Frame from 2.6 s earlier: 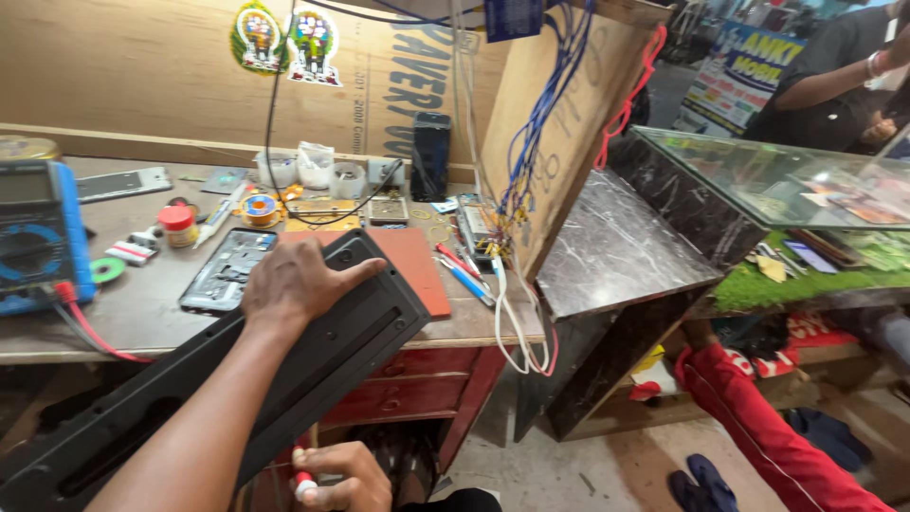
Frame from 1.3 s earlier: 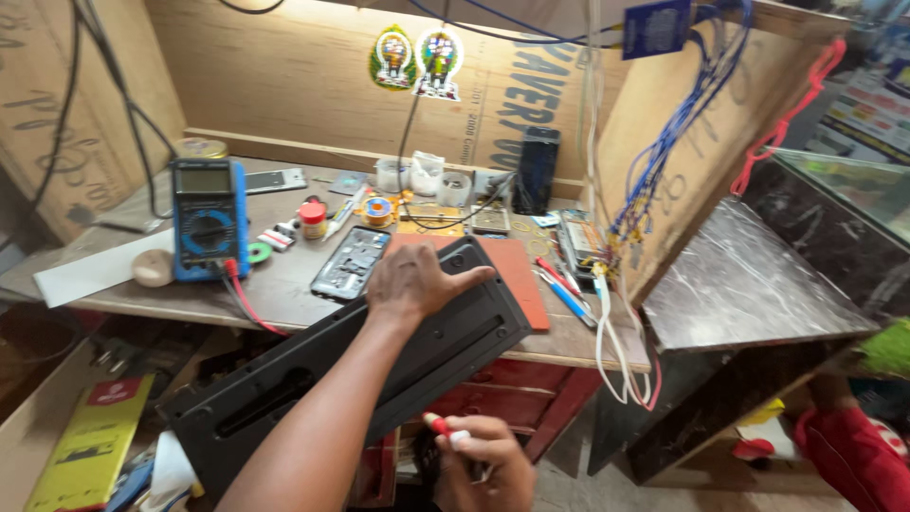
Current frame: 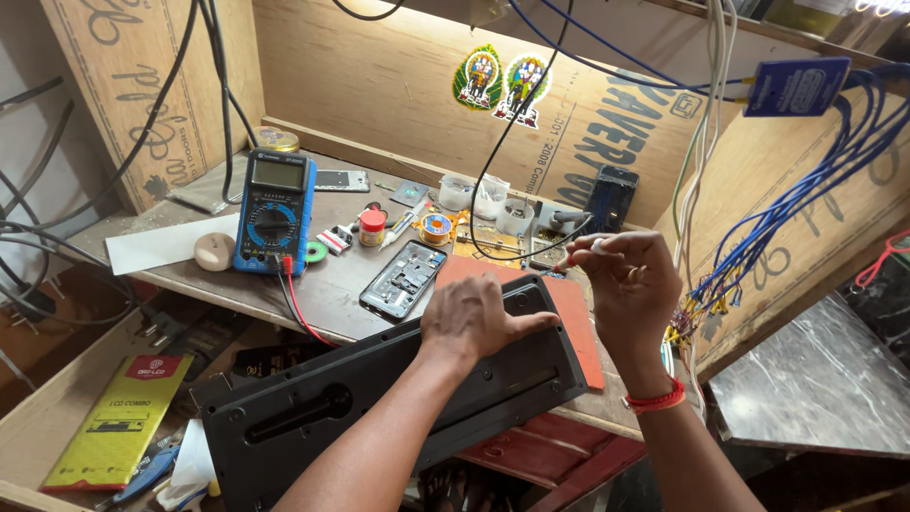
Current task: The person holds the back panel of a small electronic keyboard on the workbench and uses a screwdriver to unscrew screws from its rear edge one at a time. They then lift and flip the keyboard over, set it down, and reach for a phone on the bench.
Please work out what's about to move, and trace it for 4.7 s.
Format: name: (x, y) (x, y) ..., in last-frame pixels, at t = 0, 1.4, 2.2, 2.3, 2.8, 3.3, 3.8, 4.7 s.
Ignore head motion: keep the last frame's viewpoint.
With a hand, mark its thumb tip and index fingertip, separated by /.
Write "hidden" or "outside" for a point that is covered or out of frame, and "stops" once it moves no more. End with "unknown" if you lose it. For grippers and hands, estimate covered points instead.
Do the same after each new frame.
red screwdriver with white cap: (572, 260) (563, 269) stops
right hand: (581, 251)/(606, 246) (568, 269)/(591, 265) (571, 270)/(593, 267) (572, 270)/(594, 266) (566, 275)/(589, 270) (568, 273)/(590, 267) (565, 273)/(587, 267) (579, 277)/(599, 272)

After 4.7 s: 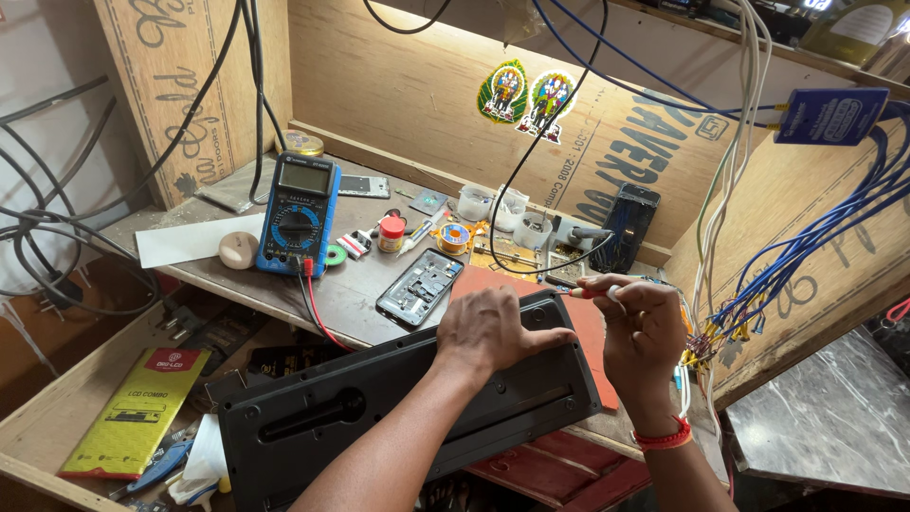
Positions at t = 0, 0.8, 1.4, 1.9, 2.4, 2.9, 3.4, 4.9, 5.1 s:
red screwdriver with white cap: (583, 292) (581, 286) (577, 286) (575, 282) (576, 280) (569, 281) (572, 280) (577, 276) (574, 267)
right hand: (602, 297)/(625, 294) (593, 285)/(618, 281) (590, 286)/(613, 282) (577, 291)/(592, 279) (571, 285)/(595, 279) (564, 289)/(588, 287) (569, 284)/(596, 284) (571, 277)/(599, 275) (569, 272)/(595, 265)

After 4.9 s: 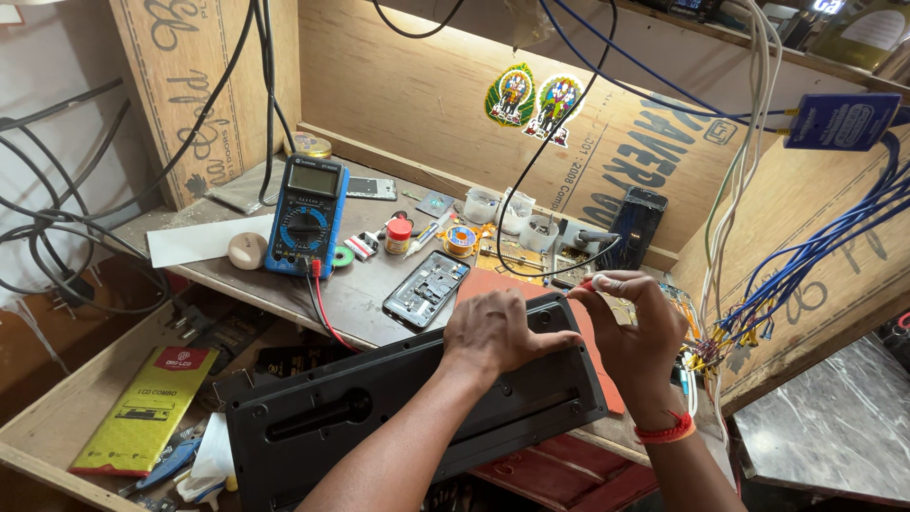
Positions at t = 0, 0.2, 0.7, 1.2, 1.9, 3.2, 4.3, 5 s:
red screwdriver with white cap: (586, 286) (583, 278) (583, 283) (576, 286) (578, 283) (563, 309) (586, 293) (575, 288)
right hand: (580, 287)/(606, 285) (578, 283)/(603, 276) (574, 284)/(600, 282) (568, 292)/(596, 291) (573, 288)/(599, 286) (559, 312)/(577, 320) (582, 289)/(613, 295) (571, 294)/(591, 289)

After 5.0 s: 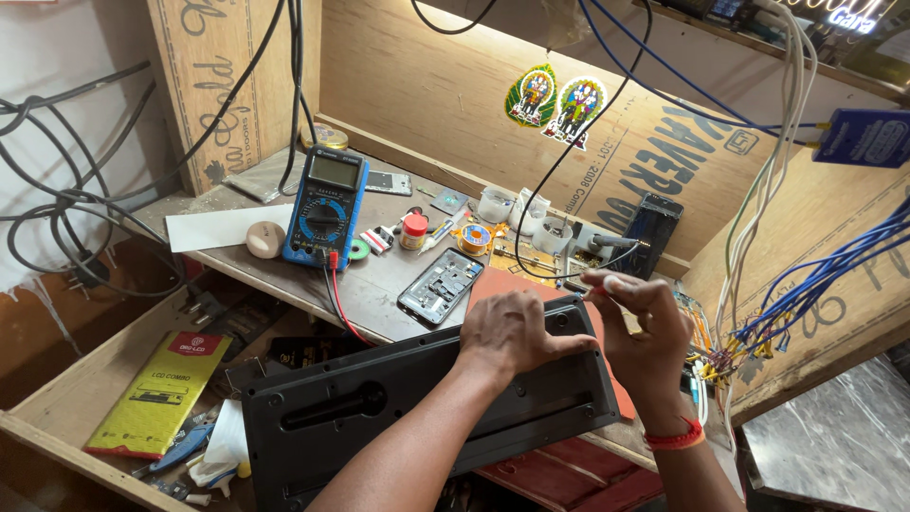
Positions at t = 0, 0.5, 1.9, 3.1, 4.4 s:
red screwdriver with white cap: (599, 289) (607, 294) (606, 282) (612, 306) (623, 297)
right hand: (594, 295)/(616, 291) (601, 295)/(629, 302) (592, 282)/(621, 288) (596, 306)/(642, 325) (618, 296)/(644, 302)

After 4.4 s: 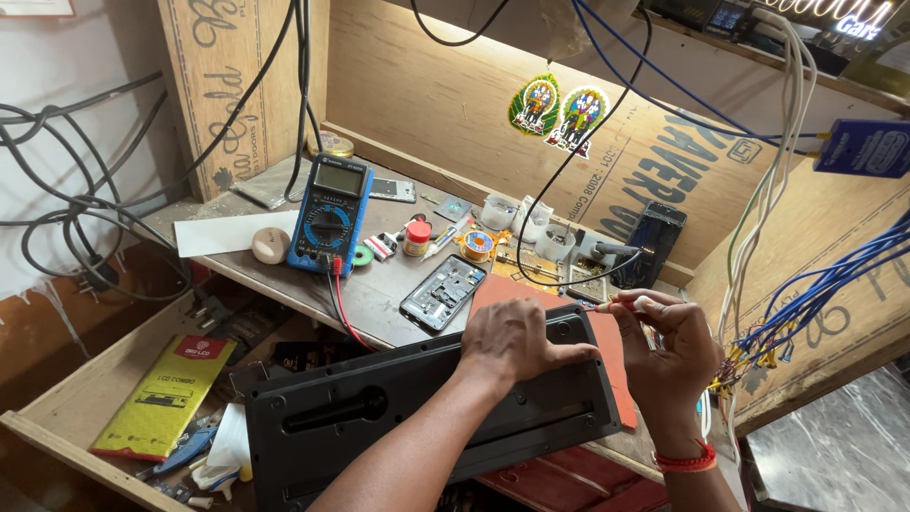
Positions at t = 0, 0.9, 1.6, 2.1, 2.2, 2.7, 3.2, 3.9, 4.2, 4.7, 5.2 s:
right hand: (617, 305)/(643, 311) (612, 302)/(636, 299) (607, 293)/(634, 295) (611, 294)/(641, 295) (611, 294)/(637, 302) (609, 297)/(639, 300) (619, 297)/(659, 302) (618, 309)/(657, 317) (612, 307)/(643, 304) (623, 301)/(662, 306) (622, 303)/(659, 299)

